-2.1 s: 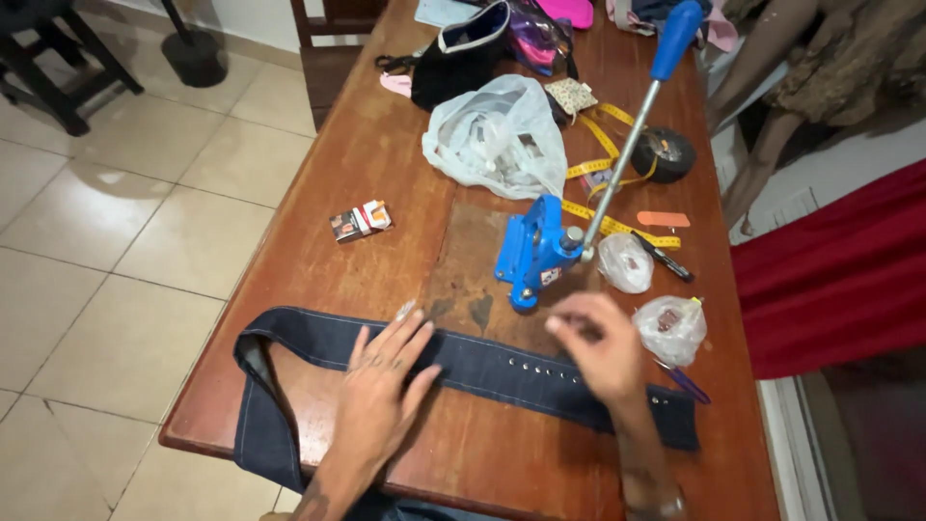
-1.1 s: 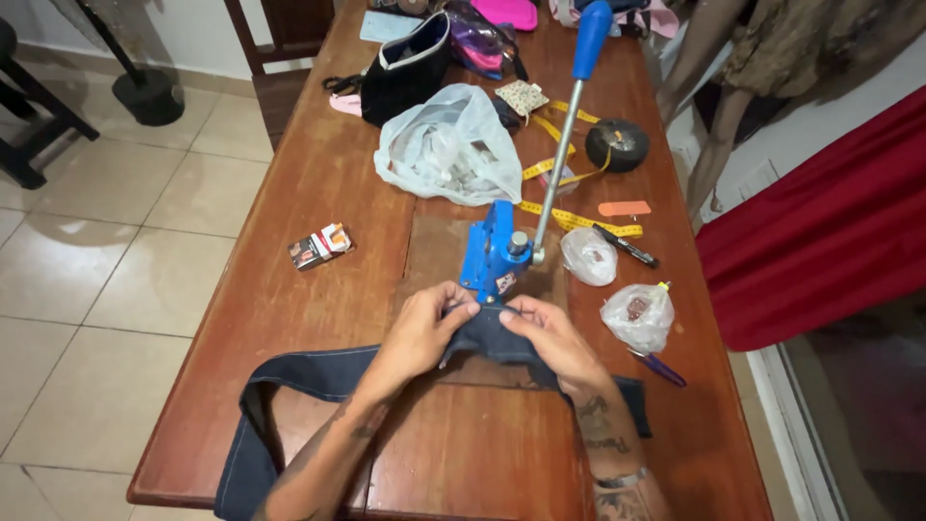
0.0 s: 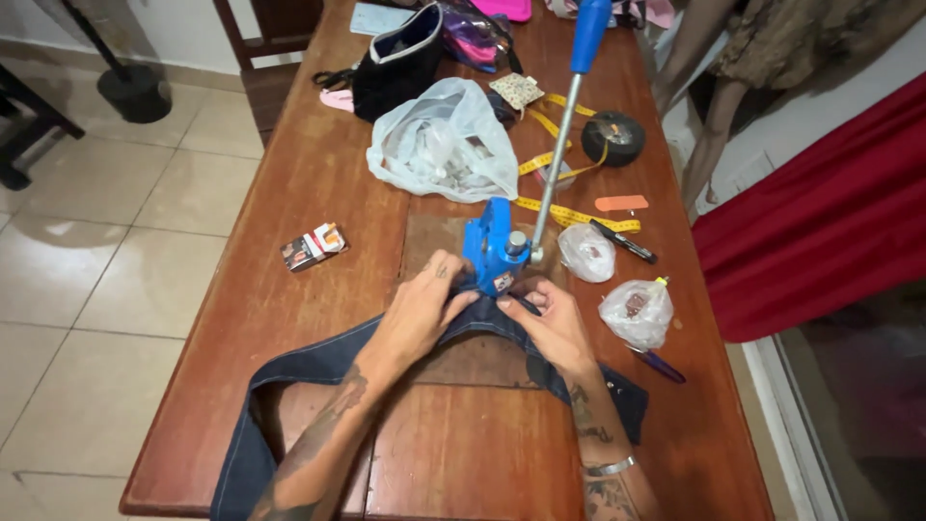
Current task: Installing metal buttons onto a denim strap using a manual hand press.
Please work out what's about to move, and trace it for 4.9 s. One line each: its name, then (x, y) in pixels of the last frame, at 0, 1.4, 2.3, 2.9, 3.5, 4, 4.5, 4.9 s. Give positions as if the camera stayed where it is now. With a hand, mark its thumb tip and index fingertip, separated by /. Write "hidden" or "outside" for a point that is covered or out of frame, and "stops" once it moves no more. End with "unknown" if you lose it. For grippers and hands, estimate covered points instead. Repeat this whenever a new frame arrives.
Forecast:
dark blue denim strap: (466, 317) (473, 323) (467, 325) (446, 330) (438, 332) (439, 334) (442, 332) (448, 333)
small metal button cap: hidden hidden (629, 300) (513, 294) hidden hidden hidden hidden
left hand: (476, 295)/(472, 276) (461, 308)/(498, 312) stops
right hand: (496, 300)/(506, 290) (635, 312)/(630, 307) (635, 305)/(624, 295) (511, 303)/(524, 264) (508, 293)/(512, 258) (508, 297)/(511, 253) (502, 298)/(506, 252) (496, 298)/(503, 253)

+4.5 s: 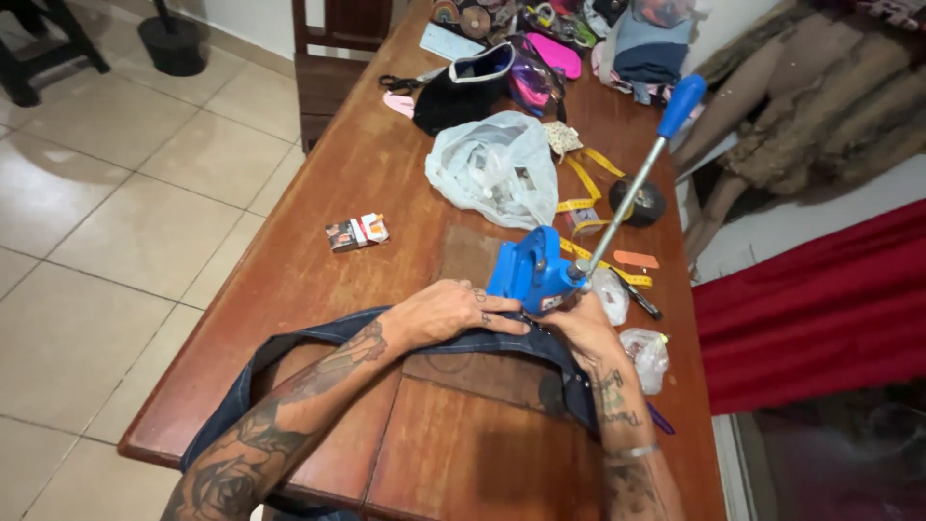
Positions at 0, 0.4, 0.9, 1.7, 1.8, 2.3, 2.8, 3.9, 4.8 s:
dark blue denim strap: (470, 342) (477, 344) (479, 344) (478, 342) (480, 343) (476, 338) (479, 343) (481, 344) (481, 381)
hand press lever with blue grip: (645, 169) (645, 169) (645, 169) (678, 191) (690, 235) (644, 337) (592, 377) (642, 182) (642, 182)
left hand: (489, 313)/(526, 331) (491, 317)/(527, 333) (492, 316)/(529, 332) (480, 303)/(528, 334) (480, 304)/(529, 336) (478, 307)/(527, 334) (473, 304)/(526, 334) (482, 314)/(525, 336) (496, 343)/(478, 346)
right hand: (524, 322)/(535, 281) (519, 321)/(532, 281) (518, 315)/(528, 283) (785, 116)/(717, 117) (806, 150)/(747, 131) (707, 411)/(654, 412) (571, 438)/(594, 496) (719, 141)/(690, 109) (537, 371)/(542, 359)

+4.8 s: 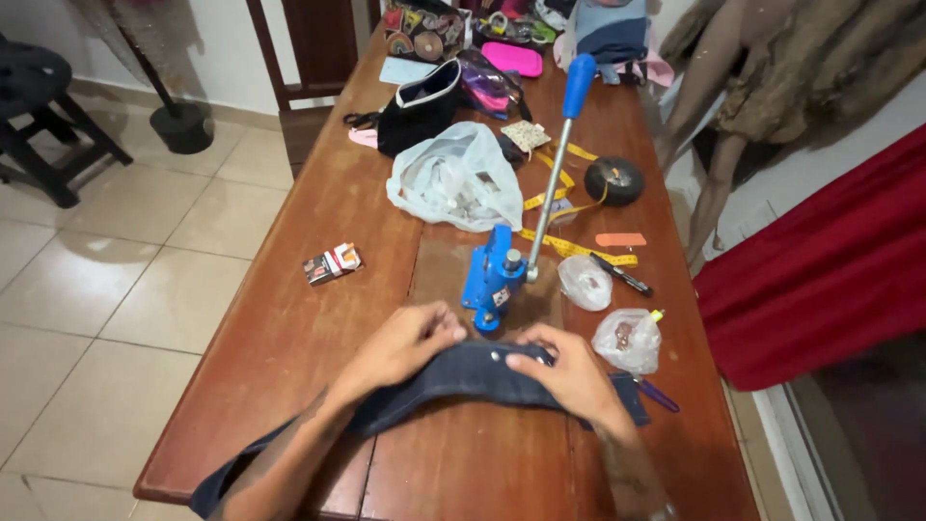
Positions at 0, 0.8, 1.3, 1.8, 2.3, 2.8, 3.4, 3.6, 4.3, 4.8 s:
dark blue denim strap: (456, 372) (379, 433) (446, 396) (469, 404) (469, 406) (451, 407) stops
small metal button post: hidden hidden hidden hidden hidden (618, 267) (523, 332) (527, 349) (499, 313) (486, 309)
right hand: (510, 354)/(516, 343) (669, 425)/(685, 412) (558, 411)/(586, 399) (603, 293)/(598, 291) (590, 282)/(592, 280) (614, 278)/(616, 273) (526, 339)/(523, 331) (529, 357)/(522, 349) (502, 319)/(507, 316) (486, 310)/(497, 313)

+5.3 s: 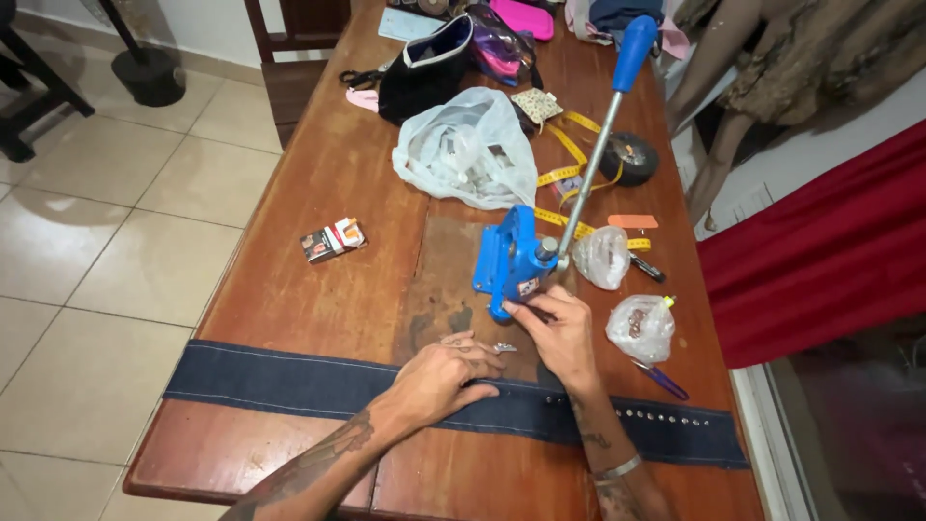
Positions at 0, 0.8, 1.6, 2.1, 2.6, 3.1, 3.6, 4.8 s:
dark blue denim strap: (470, 410) (477, 360) (474, 313) (474, 316) (471, 317) (473, 369) (459, 384) (462, 386)
small metal button post: (503, 302) (505, 308) (505, 308) (505, 308) (505, 308) (505, 308) (506, 306) (558, 298)
left hand: (498, 394)/(500, 375) (487, 348)/(480, 335) (496, 295)/(483, 309) (491, 295)/(479, 310) (488, 297)/(475, 309) (489, 353)/(478, 351) (471, 375)/(474, 366) (472, 374)/(475, 363)
right hand: (509, 306)/(515, 306) (523, 341)/(520, 336) (514, 300)/(516, 311) (502, 298)/(505, 308) (508, 299)/(509, 298) (512, 349)/(517, 352) (509, 318)/(513, 307) (573, 298)/(572, 295)

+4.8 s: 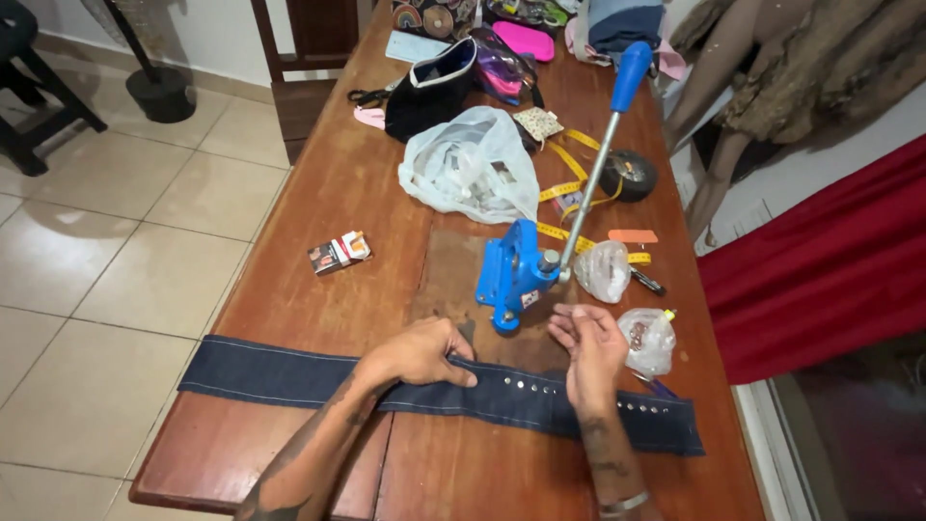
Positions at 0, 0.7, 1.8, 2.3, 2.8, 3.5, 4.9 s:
dark blue denim strap: (463, 395) (464, 395) (478, 347) (481, 329) (480, 329) (485, 340) (501, 341)
small metal button post: (557, 308) (506, 314) hidden hidden hidden hidden hidden
left hand: (473, 383)/(476, 373) (471, 382)/(473, 375) (495, 328)/(491, 339) (489, 307)/(478, 325) (487, 304)/(474, 323) (491, 317)/(516, 325) (481, 321)/(517, 332)
right hand: (572, 308)/(571, 306) (505, 316)/(534, 298) (521, 328)/(515, 333) (521, 315)/(519, 325) (510, 312)/(512, 318) (517, 317)/(522, 314) (650, 335)/(643, 332)

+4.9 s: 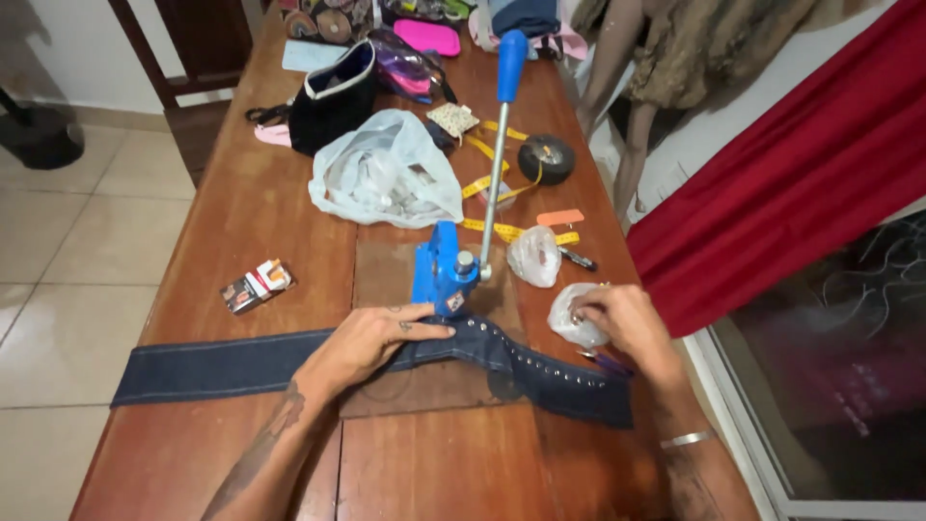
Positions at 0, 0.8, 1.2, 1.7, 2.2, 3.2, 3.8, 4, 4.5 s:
dark blue denim strap: (434, 347) (405, 356) (408, 354) (403, 357) (405, 355) (408, 353) (403, 359) (404, 357) (409, 352)
hand press lever with blue grip: (499, 145) (499, 145) (499, 145) (499, 145) (499, 145) (499, 145) (499, 145) (499, 145) (504, 265)
small metal button cap: (574, 311) (459, 315) (459, 313) (466, 308) (461, 310) (452, 310) hidden hidden hidden
right hand: (583, 312)/(576, 310) (460, 317)/(464, 311) (458, 312)/(465, 309) (465, 311)/(473, 308) (455, 310)/(469, 311) (446, 306)/(448, 297) (490, 278)/(493, 276) (531, 134)/(516, 119) (556, 187)/(535, 214)

